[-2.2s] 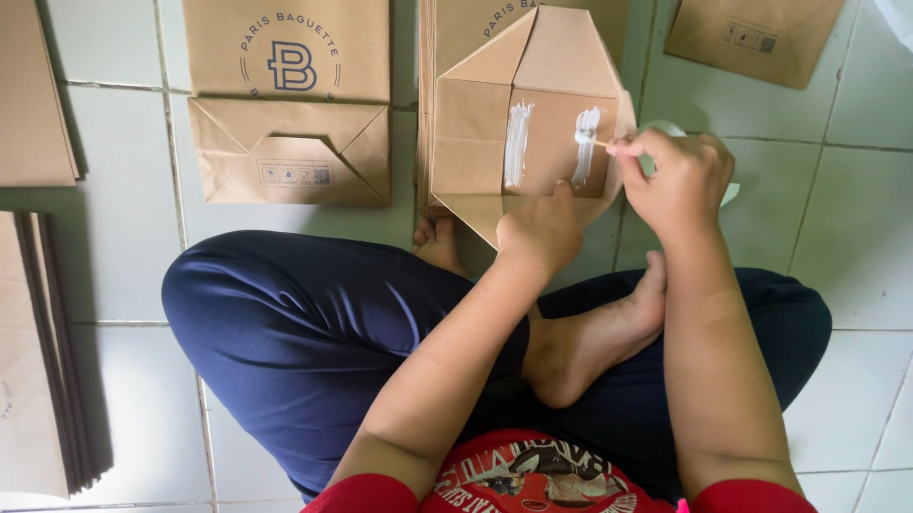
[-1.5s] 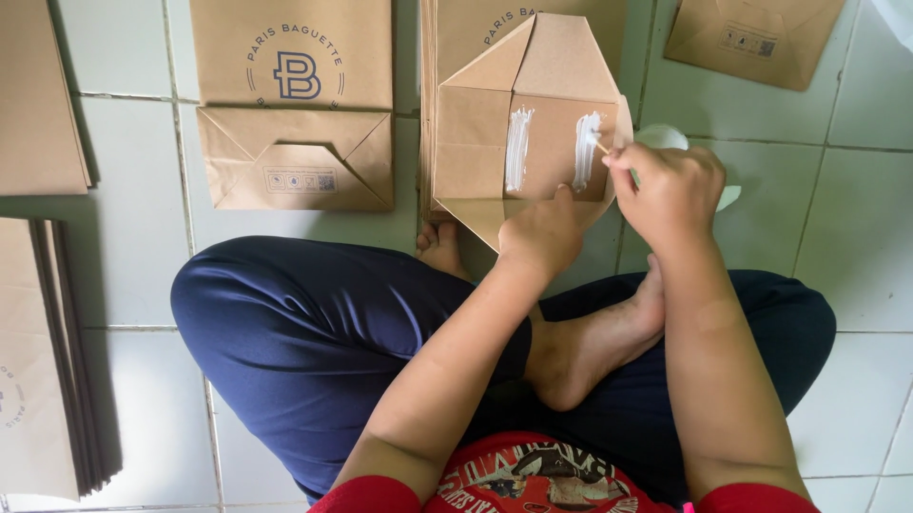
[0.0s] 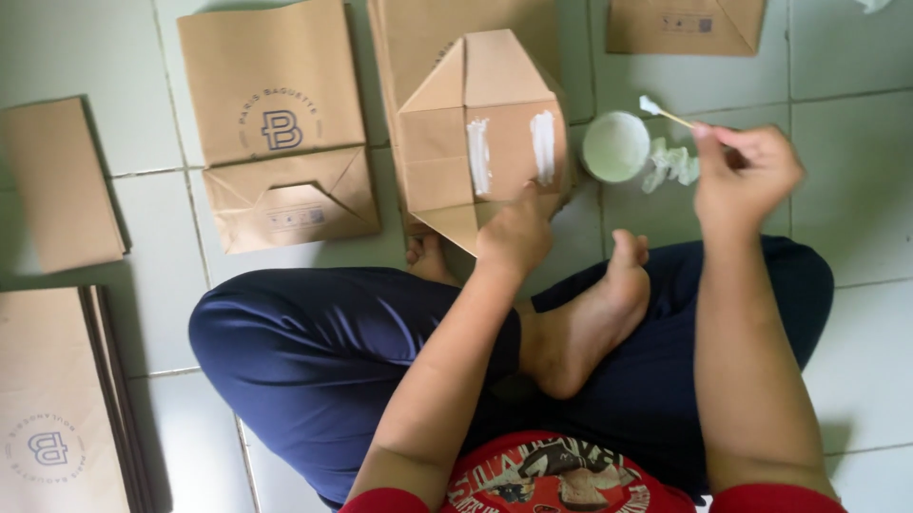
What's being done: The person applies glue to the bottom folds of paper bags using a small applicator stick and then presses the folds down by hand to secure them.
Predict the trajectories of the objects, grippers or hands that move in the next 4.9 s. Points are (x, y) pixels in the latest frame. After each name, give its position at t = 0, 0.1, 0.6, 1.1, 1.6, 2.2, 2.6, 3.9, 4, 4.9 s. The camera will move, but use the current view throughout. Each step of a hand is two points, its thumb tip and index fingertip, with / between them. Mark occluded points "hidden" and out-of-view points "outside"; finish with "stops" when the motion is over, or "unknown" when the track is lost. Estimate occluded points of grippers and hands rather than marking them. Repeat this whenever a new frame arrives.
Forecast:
brown paper bag with open bottom folds: (475, 114) (471, 112) (492, 96) (532, 137) (521, 103) (521, 95) (527, 118) (495, 131) (500, 118) (512, 80)
wooden glue applicator stick: (680, 121) (666, 133) (667, 156) stops
left hand: (533, 218)/(529, 193) (532, 213)/(529, 193) (533, 182)/(538, 155) (469, 149)/(461, 98) (508, 143)/(494, 95) (504, 148)/(492, 101) (505, 167)/(493, 121) (464, 150)/(432, 97) (434, 138)/(413, 83) (457, 105)/(433, 59)
right hand: (698, 120)/(715, 132) (677, 131)/(684, 139) (664, 127)/(704, 104) (583, 123)/(591, 75) (536, 150)/(556, 92) (536, 157)/(552, 99) (565, 192)/(563, 142) (523, 154)/(538, 76) (536, 147)/(543, 67) (655, 173)/(637, 163)

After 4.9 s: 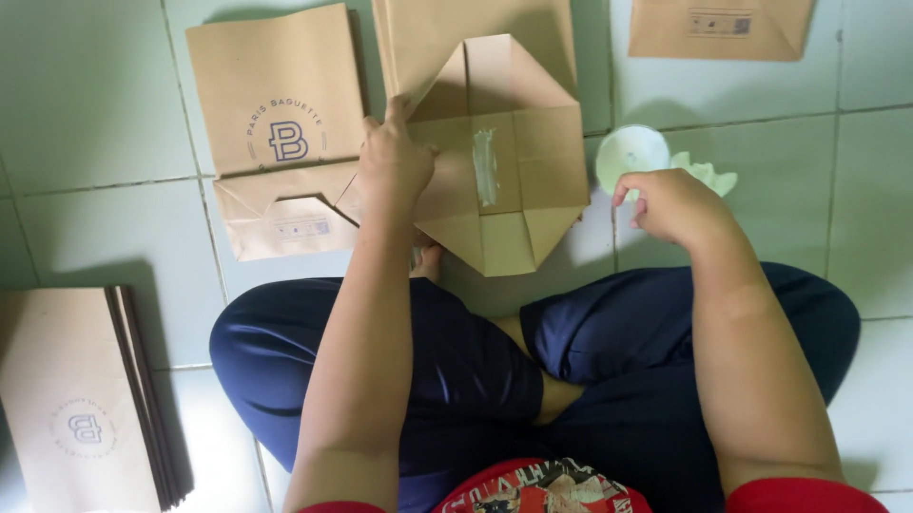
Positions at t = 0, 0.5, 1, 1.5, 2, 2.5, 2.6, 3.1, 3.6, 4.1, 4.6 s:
brown paper bag with open bottom folds: (488, 125) (484, 127) (475, 122) (470, 128) (472, 131) (469, 141) (470, 146) (472, 149) (471, 153) (475, 163) (486, 168)
wooden glue applicator stick: (629, 167) (646, 153) (648, 147) (625, 162) (619, 172) (638, 163) (641, 165) (623, 177) (622, 182) (624, 138) (467, 96)
left hand: (431, 152)/(407, 105) (419, 153)/(429, 91) (412, 162)/(425, 108) (415, 161)/(424, 110) (415, 160)/(425, 110) (413, 162)/(424, 110) (412, 162)/(421, 110) (421, 160)/(420, 107) (420, 163)/(420, 108) (399, 148)/(385, 119) (417, 142)/(412, 136)
right hand: (639, 224)/(621, 211) (664, 151)/(649, 156) (661, 142)/(661, 139) (637, 155)/(636, 151) (640, 156)/(644, 161) (682, 146)/(680, 144) (687, 143)/(687, 145) (657, 151)/(661, 160) (656, 151)/(668, 165) (671, 105)/(685, 127) (491, 68)/(502, 77)

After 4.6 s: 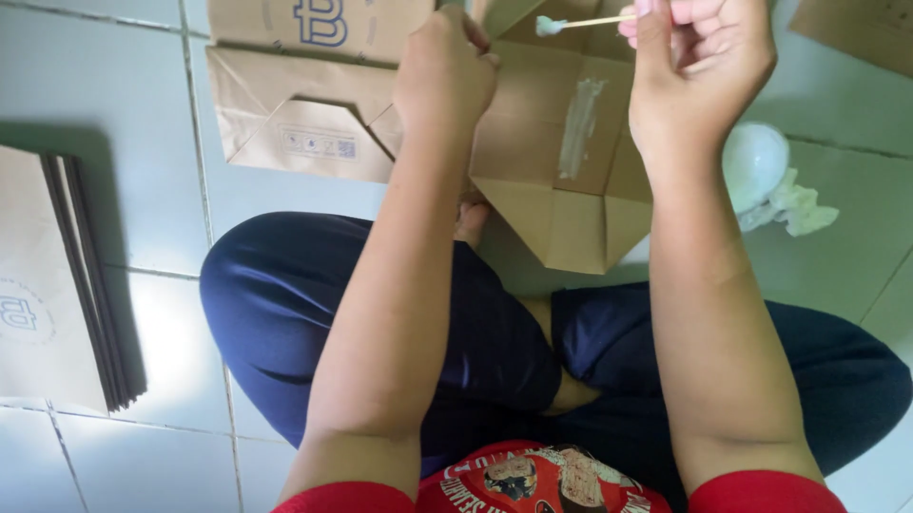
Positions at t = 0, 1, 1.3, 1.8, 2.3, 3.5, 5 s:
brown paper bag with open bottom folds: (564, 121) (565, 108) (568, 105) (570, 105) (580, 105) (569, 106) (568, 106)
wooden glue applicator stick: (592, 21) (549, 25) (571, 3) (554, 21) outside (560, 20) (570, 20)
left hand: (487, 61)/(482, 50) (469, 72)/(483, 38) stops
right hand: outside/(662, 11) (583, 3)/(599, 33) outside/(629, 1) outside/(611, 21) outside outside/(631, 6) outside/(650, 15)

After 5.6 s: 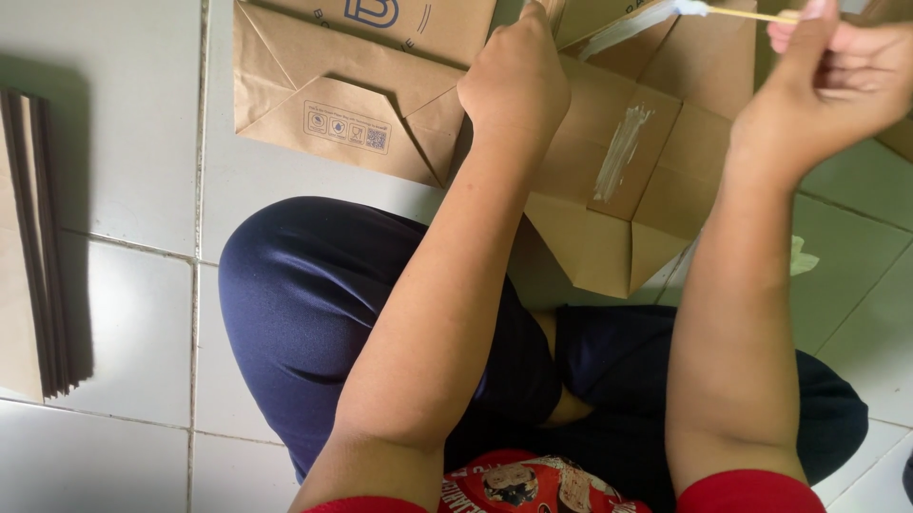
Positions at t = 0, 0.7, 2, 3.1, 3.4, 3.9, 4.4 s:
brown paper bag with open bottom folds: (622, 128) (657, 102) (651, 113) stops
wooden glue applicator stick: (739, 14) (737, 23) (772, 46) (773, 37) (805, 38) (764, 49) (757, 37)
left hand: (521, 81)/(534, 41) (544, 83)/(539, 49) (529, 91)/(534, 50) stops
right hand: outside/(822, 23) (783, 19)/(785, 51) (855, 34)/(829, 76) (837, 18)/(822, 69) (893, 18)/(880, 74) (829, 31)/(816, 78) (828, 14)/(815, 67)

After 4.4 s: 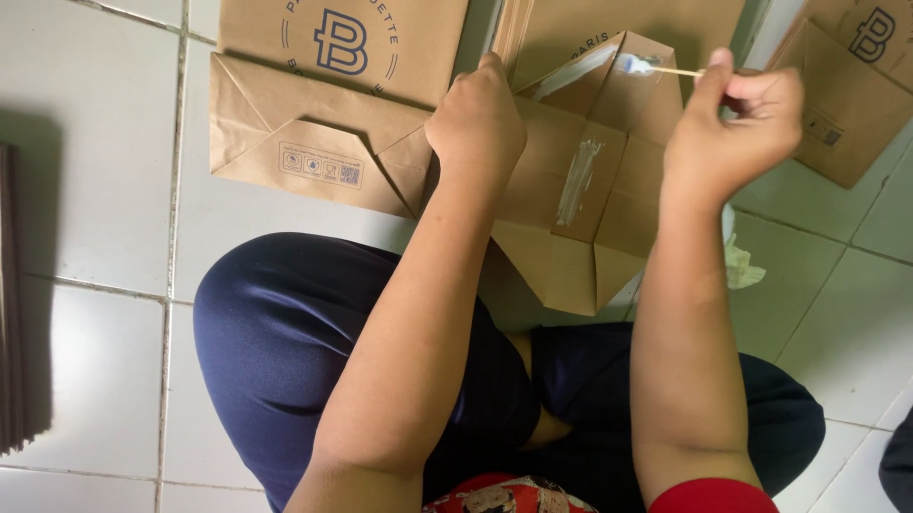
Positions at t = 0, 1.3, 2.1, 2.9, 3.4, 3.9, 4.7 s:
brown paper bag with open bottom folds: (595, 140) (594, 155) (595, 159) (597, 164) stops
wooden glue applicator stick: (675, 71) (702, 75) (700, 113) (778, 122) (721, 101) (703, 122) (728, 115)
left hand: (484, 124)/(490, 83) (504, 112)/(493, 88) (505, 110)/(496, 89) (512, 113)/(500, 95) stops
right hand: (728, 52)/(723, 96) (759, 60)/(748, 76) (740, 107)/(739, 127) (849, 116)/(837, 129) (773, 102)/(775, 141) (740, 115)/(749, 148) (770, 102)/(783, 126)

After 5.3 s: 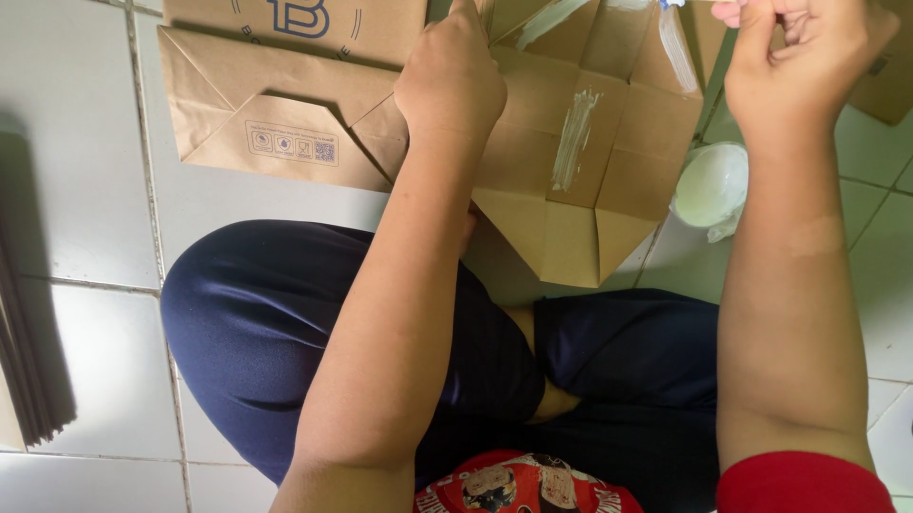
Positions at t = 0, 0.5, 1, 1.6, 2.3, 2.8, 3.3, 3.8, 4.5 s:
brown paper bag with open bottom folds: (585, 121) (588, 120) (588, 122) (598, 117) (601, 124) (608, 123) (606, 118) (597, 117) (596, 111)
wooden glue applicator stick: (703, 1) (726, 88) (728, 33) (813, 128) (757, 169) (757, 169) (757, 169) (757, 169) hidden
left hand: (480, 69)/(472, 41) (491, 66)/(475, 43) (487, 69)/(476, 46) (474, 69)/(475, 30) (467, 66)/(537, 21) (461, 74)/(542, 48) (589, 117)/(600, 26) (567, 110)/(567, 35) (568, 122)/(555, 38)
right hand: outside/(748, 10) (774, 61)/(783, 90) (778, 13)/(781, 39) (880, 113)/(864, 120) (820, 126)/(837, 119) (754, 92)/(707, 93) (643, 170)/(652, 124) (636, 138)/(657, 87) (640, 135)/(659, 99)

